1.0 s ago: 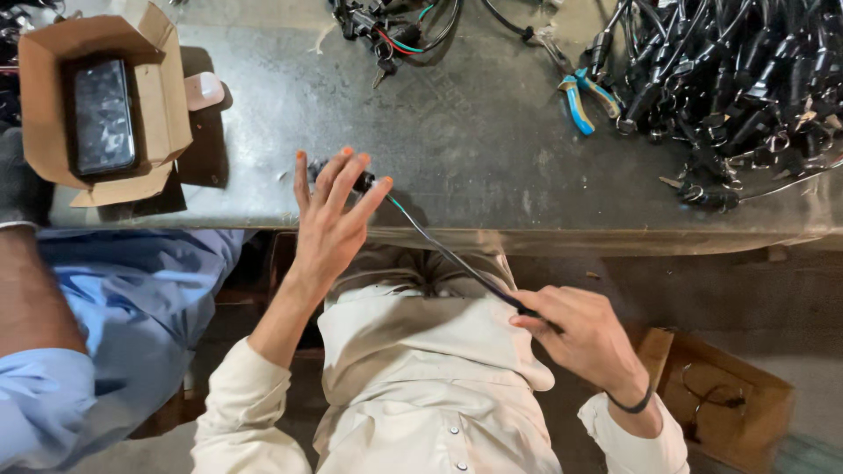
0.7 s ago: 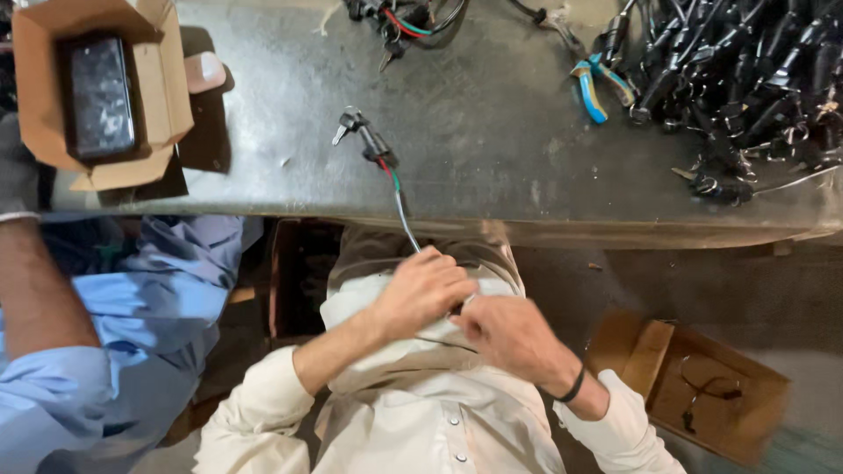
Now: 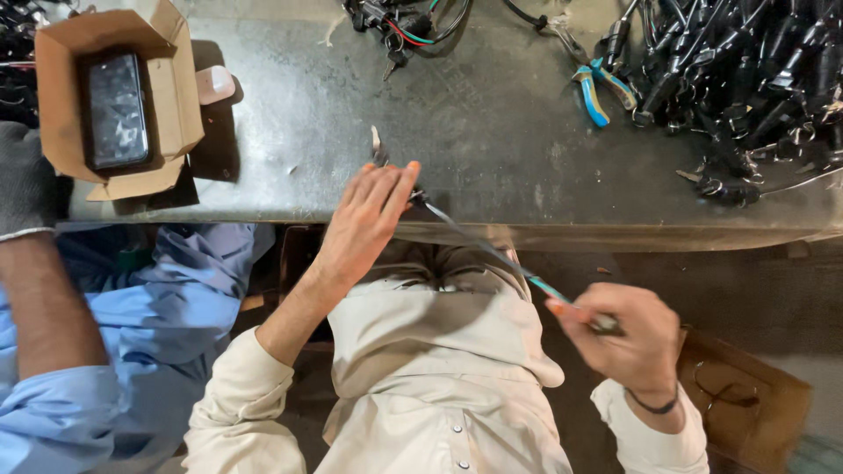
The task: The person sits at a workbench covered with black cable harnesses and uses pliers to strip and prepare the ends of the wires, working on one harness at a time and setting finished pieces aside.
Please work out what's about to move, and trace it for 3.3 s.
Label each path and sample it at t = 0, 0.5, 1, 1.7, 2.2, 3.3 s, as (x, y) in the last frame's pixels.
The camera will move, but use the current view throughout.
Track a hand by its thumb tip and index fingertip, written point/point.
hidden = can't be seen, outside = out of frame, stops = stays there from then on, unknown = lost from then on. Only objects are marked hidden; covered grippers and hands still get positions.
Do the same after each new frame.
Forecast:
black cable harness with key switch: (472, 237) (561, 260) (565, 273) (554, 307) (547, 219) (451, 192)
left hand: (404, 211)/(410, 174) (477, 298)/(479, 278) (469, 298)/(482, 291) (461, 294)/(458, 289) (465, 260)/(466, 244) (422, 269)/(404, 242)
right hand: (560, 306)/(587, 306) (508, 271)/(505, 265) (501, 286)/(491, 273) (480, 307)/(474, 291) (482, 269)/(471, 261) unknown

